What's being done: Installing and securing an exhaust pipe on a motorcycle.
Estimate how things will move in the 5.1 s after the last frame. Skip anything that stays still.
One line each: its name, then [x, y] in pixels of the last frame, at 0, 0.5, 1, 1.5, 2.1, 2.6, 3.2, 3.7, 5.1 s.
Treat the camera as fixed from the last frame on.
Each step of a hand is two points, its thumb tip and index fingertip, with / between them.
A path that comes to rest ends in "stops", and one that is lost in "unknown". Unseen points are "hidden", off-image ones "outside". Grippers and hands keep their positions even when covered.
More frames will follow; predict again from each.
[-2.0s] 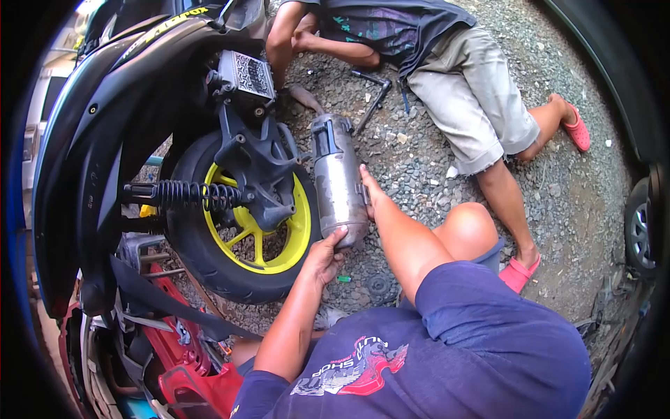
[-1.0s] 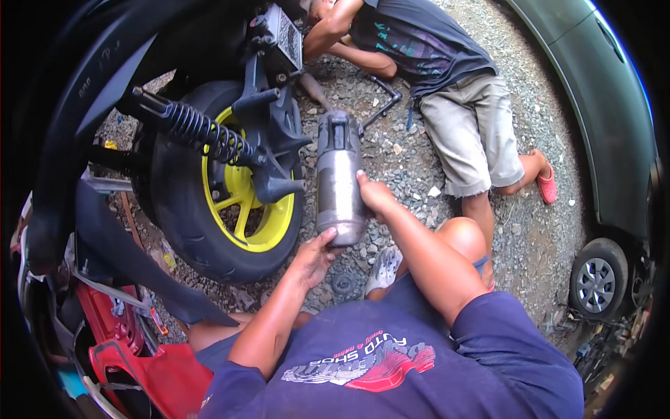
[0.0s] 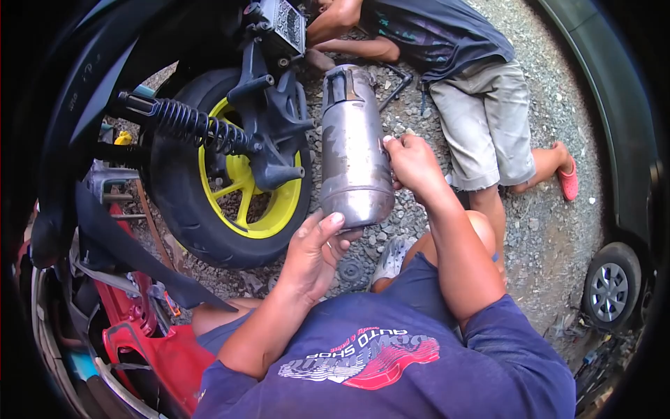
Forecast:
silver metal exhaust muffler: [354, 149] [339, 148] [321, 158] [310, 167] [298, 176] [299, 167] [304, 169] [292, 172] [275, 174]
left hand: [339, 218]/[343, 207] [305, 233]/[278, 204] [307, 260]/[263, 211] [297, 266]/[254, 226] [290, 268]/[241, 261] [302, 256]/[250, 244] [301, 264]/[265, 252] [284, 264]/[249, 254] [236, 278]/[208, 262]
right hand: [385, 138]/[389, 157] [362, 144]/[373, 152] [337, 174]/[352, 160] [339, 184]/[353, 165] [358, 180]/[363, 169] [370, 160]/[370, 157] [365, 166]/[367, 160] [352, 171]/[358, 164] [298, 196]/[318, 182]

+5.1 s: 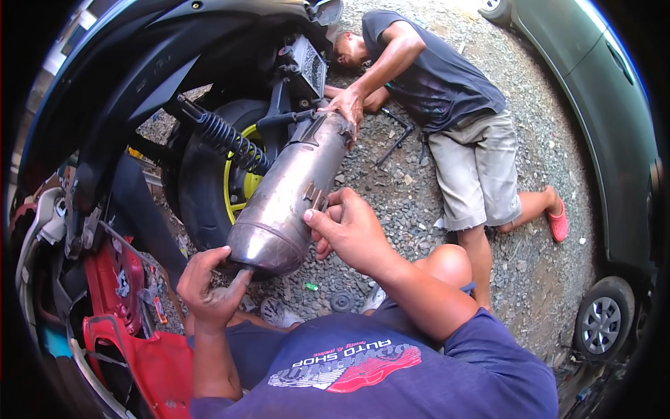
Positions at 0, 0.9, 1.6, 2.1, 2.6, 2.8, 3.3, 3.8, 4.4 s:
left hand: [244, 272]/[226, 251] [226, 262]/[208, 237] [233, 267]/[224, 237] [238, 268]/[232, 237] [232, 268]/[230, 239] [231, 265]/[227, 237] [232, 265]/[226, 240] [236, 267]/[229, 241] [237, 271]/[225, 238]
right hand: [309, 210]/[325, 204] [298, 216]/[323, 200] [304, 224]/[314, 191] stops

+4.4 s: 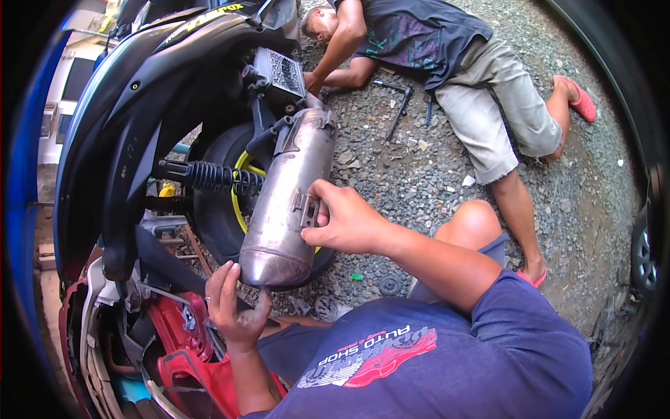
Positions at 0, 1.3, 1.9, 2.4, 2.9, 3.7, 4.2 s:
left hand: [259, 290]/[236, 267] [307, 284]/[231, 258] [307, 285]/[231, 262] [285, 287]/[227, 252] [270, 290]/[228, 254] [235, 293]/[207, 276] [238, 290]/[213, 277]
right hand: [306, 235]/[313, 200] [307, 235]/[315, 200] [306, 234]/[315, 200] [304, 233]/[315, 200] [295, 237]/[305, 198] [290, 244]/[303, 200] [293, 237]/[306, 204]

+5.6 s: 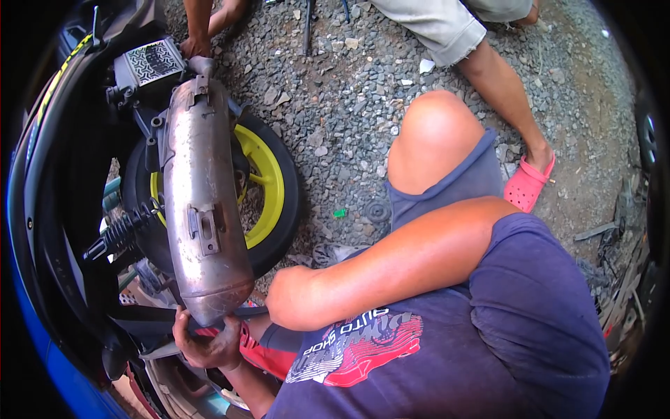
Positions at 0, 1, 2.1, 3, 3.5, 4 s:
small metal bolt: hidden hidden hidden [321, 81] [234, 107] [231, 103]
left hand: [222, 310]/[181, 315] [212, 315]/[173, 319] [218, 310]/[175, 318] [236, 317]/[179, 323] [215, 309]/[175, 317] [212, 312]/[174, 315]
right hand: [299, 316]/[297, 309] [295, 298]/[294, 293] [310, 238]/[310, 231] [290, 95]/[289, 91] [241, 112]/[238, 114] [234, 115]/[232, 113]

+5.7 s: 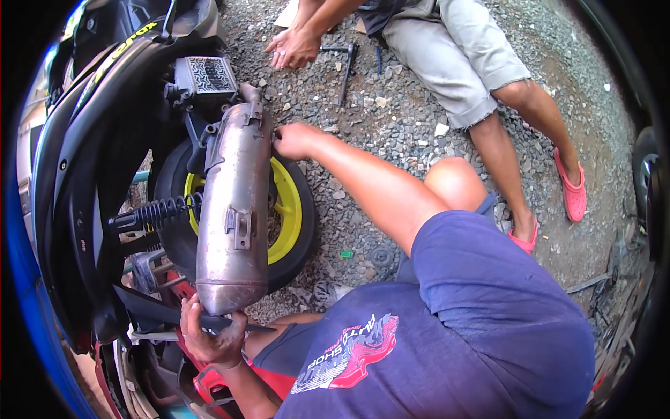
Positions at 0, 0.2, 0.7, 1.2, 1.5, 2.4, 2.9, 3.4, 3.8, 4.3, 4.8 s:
silver metal exhaust muffler: [234, 203] [233, 202] [233, 203] [234, 205] [233, 203] [232, 210] [228, 218] [235, 210] stops
small metal bolt: [275, 134] [277, 136] [275, 136] [278, 137] [277, 136] [268, 89] [259, 83] [266, 80] [266, 80] [285, 90] [284, 131]
left hand: [226, 307]/[194, 301] [221, 309]/[193, 302] [221, 310]/[192, 303] [227, 308]/[193, 300] [224, 308]/[194, 300] [221, 317]/[174, 291] [221, 281]/[177, 244] [235, 242]/[183, 204] [202, 241]/[158, 214] [222, 245]/[172, 211] [273, 307]/[196, 285]
right hand: [279, 142]/[284, 142] [279, 142]/[285, 143] [278, 144]/[284, 144] [280, 148]/[285, 144] [279, 147]/[283, 141] [268, 93]/[272, 87] [257, 86]/[263, 81] [265, 83]/[271, 80] [269, 80]/[276, 77] [282, 95]/[290, 92] [280, 146]/[282, 138]

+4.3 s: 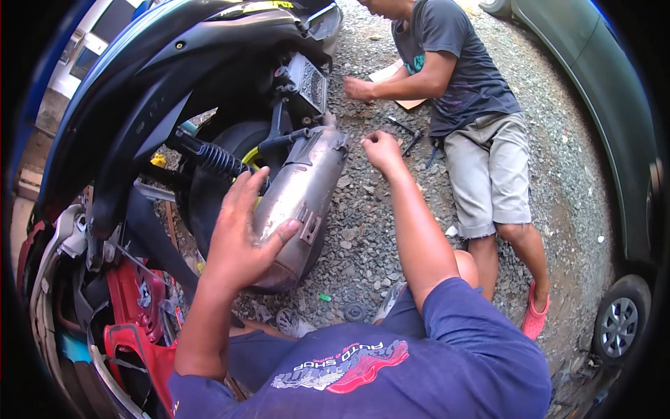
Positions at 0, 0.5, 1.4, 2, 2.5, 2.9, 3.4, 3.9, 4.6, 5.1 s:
small metal bolt: [364, 139] [340, 169] [339, 171] [335, 173] [339, 171] [339, 172] hidden hidden hidden hidden
left hand: [291, 226]/[262, 171] [284, 302]/[236, 245] [244, 286]/[203, 242] [242, 287]/[203, 241] [249, 286]/[207, 237] [252, 287]/[219, 227] [257, 294]/[259, 232] [260, 292]/[255, 230] [259, 293]/[267, 237] [259, 291]/[264, 229]
right hand: [361, 142]/[366, 144] [331, 179]/[334, 174] stops

